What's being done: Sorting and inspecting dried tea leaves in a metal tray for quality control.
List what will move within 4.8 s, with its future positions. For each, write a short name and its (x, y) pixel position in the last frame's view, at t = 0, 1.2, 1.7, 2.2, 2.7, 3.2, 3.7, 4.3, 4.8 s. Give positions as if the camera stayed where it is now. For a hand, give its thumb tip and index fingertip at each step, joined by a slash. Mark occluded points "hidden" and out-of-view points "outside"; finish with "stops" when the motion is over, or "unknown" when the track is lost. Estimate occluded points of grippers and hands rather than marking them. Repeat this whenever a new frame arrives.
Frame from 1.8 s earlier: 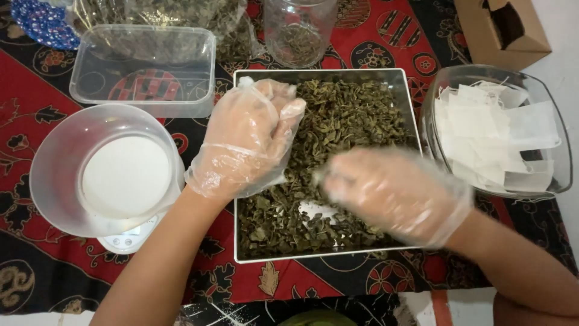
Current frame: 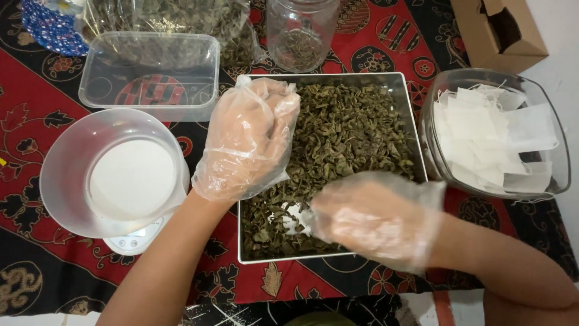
left hand: (289, 106)/(278, 133) (290, 106)/(291, 121) (291, 103)/(287, 126) (297, 100)/(291, 118) (304, 111)/(281, 133) (300, 115)/(280, 129) (305, 126)/(283, 125) (317, 127)/(305, 107) (312, 131)/(322, 105)
right hand: (426, 195)/(341, 190) (419, 191)/(330, 193) (387, 157)/(364, 153) (379, 177)/(333, 166) (375, 148)/(345, 141) (394, 128)/(354, 127) (363, 138)/(365, 106) (335, 148)/(331, 128) (357, 144)/(346, 125)

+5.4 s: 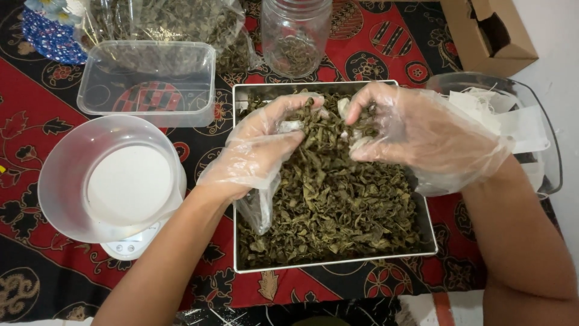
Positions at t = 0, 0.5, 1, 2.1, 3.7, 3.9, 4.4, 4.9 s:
dried green tea leaves: (324, 149) (324, 149) (326, 155) (332, 164) (324, 175) (324, 175) (328, 172) (337, 166)
left hand: (303, 136)/(322, 103) (315, 143)/(322, 100) (308, 133)/(325, 109) (332, 156)/(324, 153) (281, 106)/(283, 104) (285, 117)/(280, 98) (286, 137)/(284, 111) (294, 126)/(303, 113)
right hand: (352, 153)/(351, 128) (355, 136)/(356, 136) (374, 128)/(365, 123) (353, 142)/(339, 136) outside/(370, 6) (346, 89)/(340, 100) (347, 140)/(331, 110) (354, 164)/(350, 133)

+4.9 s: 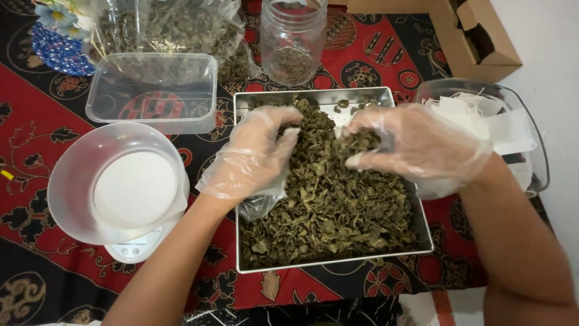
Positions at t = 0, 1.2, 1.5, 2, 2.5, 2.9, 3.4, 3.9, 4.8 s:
dried green tea leaves: (335, 168) (340, 157) (340, 157) (338, 159) (324, 171) (325, 165) (325, 159) (325, 156) (324, 162)
left hand: (293, 130)/(301, 118) (283, 145)/(304, 132) (272, 151)/(299, 131) (278, 144)/(305, 125) (277, 142)/(284, 123) (281, 133)/(294, 111) (291, 138)/(317, 100) (297, 140)/(313, 112) (300, 126)/(315, 121)
right hand: (350, 165)/(346, 136) (366, 131)/(354, 101) (366, 128)/(356, 97) (357, 146)/(335, 131) (346, 134)/(336, 119) (347, 128)/(329, 114) (356, 126)/(338, 108) (354, 133)/(329, 121) (341, 143)/(335, 142)

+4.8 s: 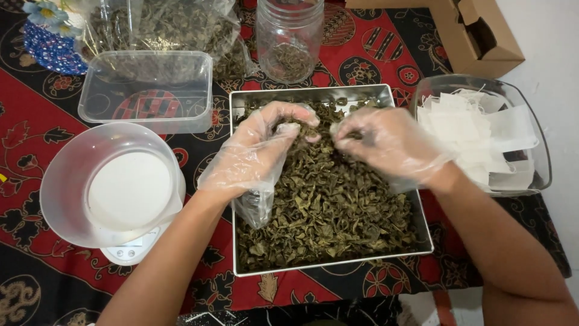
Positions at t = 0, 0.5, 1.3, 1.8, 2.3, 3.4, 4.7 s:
dried green tea leaves: (322, 163) (326, 163) (329, 163) (328, 168) (326, 175) (337, 166) (335, 159)
left hand: (297, 126)/(312, 121) (299, 138)/(316, 125) (313, 147)/(321, 135) (303, 134)/(315, 128) (300, 154)/(306, 147) (298, 147)/(306, 142) (274, 106)/(295, 112)
right hand: (339, 143)/(334, 142) (357, 135)/(342, 144) (352, 150)/(336, 134) (365, 115)/(347, 123) (364, 131)/(344, 124) (364, 139)/(357, 133) (355, 146)/(343, 128)

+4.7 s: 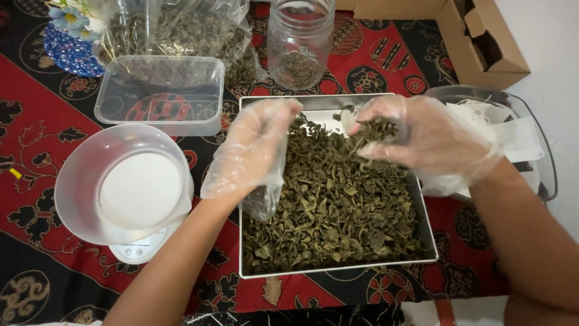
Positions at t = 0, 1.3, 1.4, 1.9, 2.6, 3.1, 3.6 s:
left hand: (284, 112)/(304, 118) (332, 154)/(330, 137) (328, 150)/(327, 137) (319, 144)/(316, 143) (325, 150)/(318, 145) (335, 163)/(322, 150) (315, 137)/(316, 139)
right hand: (362, 152)/(351, 135) (351, 158)/(339, 130) (349, 156)/(338, 132) (354, 154)/(339, 129) (367, 137)/(337, 125) (365, 140)/(335, 124) (367, 148)/(346, 112)

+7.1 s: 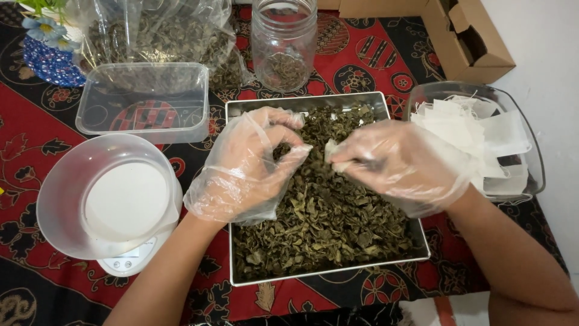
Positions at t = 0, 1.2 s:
left hand: (304, 150)/(298, 152) (329, 189)/(319, 165)

